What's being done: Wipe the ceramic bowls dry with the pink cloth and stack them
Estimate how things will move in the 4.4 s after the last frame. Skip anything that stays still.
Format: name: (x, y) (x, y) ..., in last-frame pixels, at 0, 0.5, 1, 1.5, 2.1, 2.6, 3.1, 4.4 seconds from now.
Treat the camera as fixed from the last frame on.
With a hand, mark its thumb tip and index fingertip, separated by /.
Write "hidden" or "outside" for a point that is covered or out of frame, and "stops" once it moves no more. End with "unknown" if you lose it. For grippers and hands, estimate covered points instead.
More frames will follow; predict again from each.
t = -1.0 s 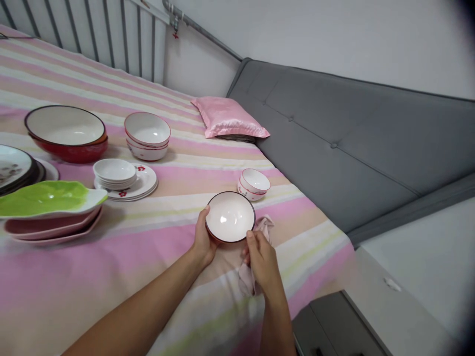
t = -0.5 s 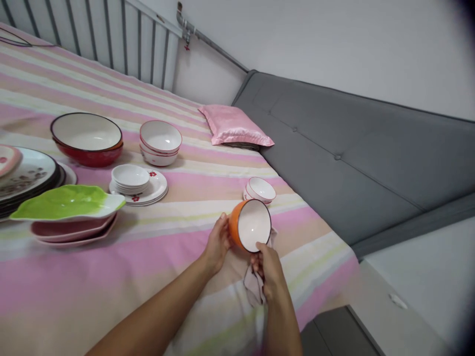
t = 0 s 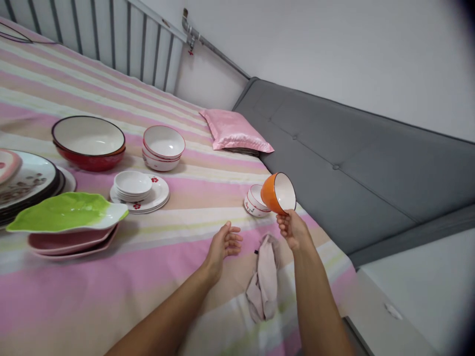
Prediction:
orange bowl with white interior: (278, 194) (271, 192) (266, 195) stops
pink cloth: (263, 279) (263, 279) (263, 279) (263, 279) (255, 282) (259, 297) (261, 301) (272, 284)
right hand: (282, 211)/(279, 216) (272, 198)/(269, 202) (269, 200)/(267, 205) unknown

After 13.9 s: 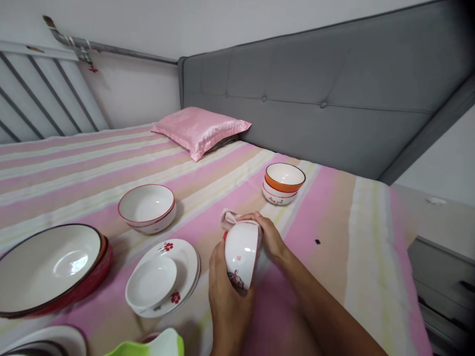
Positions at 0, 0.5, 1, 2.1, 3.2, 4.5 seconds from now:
pink cloth: (232, 219) (220, 238) (227, 237) (225, 254) (230, 239) (263, 255)
white patterned bowl with red rim: (242, 254) hidden hidden hidden (241, 267) (237, 255)
right hand: (256, 211)/(238, 220) (240, 245)/(220, 251) (242, 236)/(232, 228) (229, 253)/(220, 246) (239, 247)/(228, 255) (257, 236)/(244, 219)

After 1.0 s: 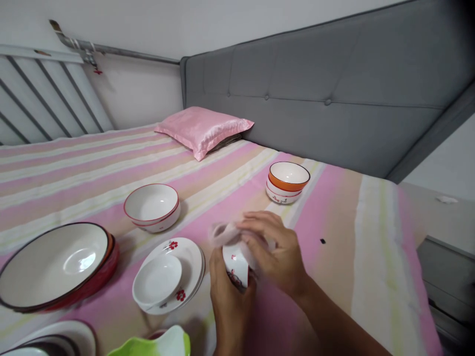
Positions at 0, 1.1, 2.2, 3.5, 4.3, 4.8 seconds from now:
pink cloth: (232, 235) (230, 252) (234, 237) (267, 253) (268, 256) (267, 259)
white patterned bowl with red rim: hidden hidden (245, 265) (242, 254) (244, 255) (246, 259)
right hand: (247, 234)/(236, 227) (234, 252)/(225, 244) (244, 246)/(233, 254) (261, 234)/(248, 218) (251, 233)/(244, 218) (248, 235)/(233, 234)

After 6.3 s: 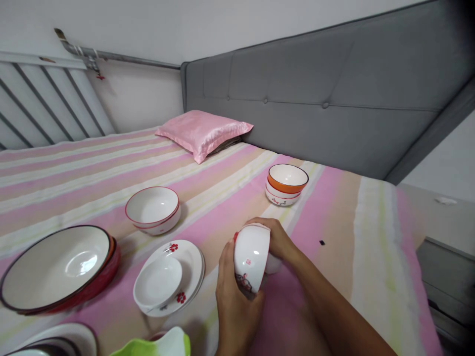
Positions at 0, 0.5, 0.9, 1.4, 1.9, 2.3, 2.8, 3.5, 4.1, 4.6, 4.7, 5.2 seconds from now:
pink cloth: (273, 261) (270, 262) (263, 259) (269, 264) (242, 259) (258, 246) (267, 262) (248, 252) (254, 250) (247, 253) (253, 244) (245, 259)
white patterned bowl with red rim: (252, 258) (251, 262) (244, 263) (244, 262) (239, 273) (243, 265) (243, 264) (239, 270) (243, 268) (240, 269) (242, 265) (240, 271)
left hand: (255, 283)/(234, 240) (253, 279)/(234, 240) (247, 284)/(230, 243) (247, 284)/(229, 243) (247, 280)/(229, 246) (245, 283)/(231, 245) (246, 284)/(230, 245) (243, 276)/(226, 245) (248, 282)/(227, 245) (245, 278)/(227, 242) (244, 278)/(227, 242) (246, 282)/(227, 245)
right hand: (252, 234)/(243, 230) (249, 241)/(240, 236) (246, 246)/(234, 240) (249, 241)/(236, 238) (233, 251)/(226, 255) (247, 244)/(232, 242) (246, 243)/(235, 239) (239, 245)/(228, 245) (243, 240)/(233, 240) (239, 243)/(228, 245) (243, 239)/(233, 238) (240, 243)/(227, 248)

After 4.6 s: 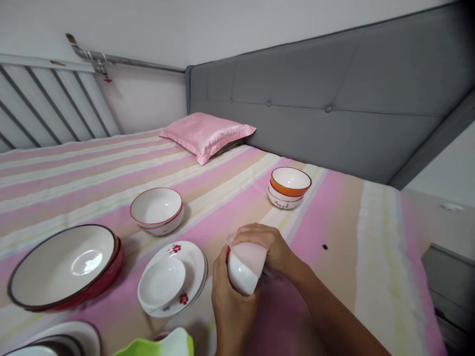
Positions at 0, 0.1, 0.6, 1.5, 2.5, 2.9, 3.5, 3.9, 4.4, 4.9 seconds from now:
pink cloth: (251, 255) (257, 246) (249, 261) (269, 261) (251, 254) (271, 262) (242, 266) (255, 251) (260, 249) (248, 259)
right hand: (243, 245)/(232, 246) (247, 241)/(236, 240) (244, 245)/(231, 249) (246, 242)/(239, 238) (245, 244)/(234, 246) (250, 241)/(239, 237) (241, 249)/(229, 255) (247, 244)/(235, 243) (249, 241)/(240, 239) (243, 247)/(230, 249)

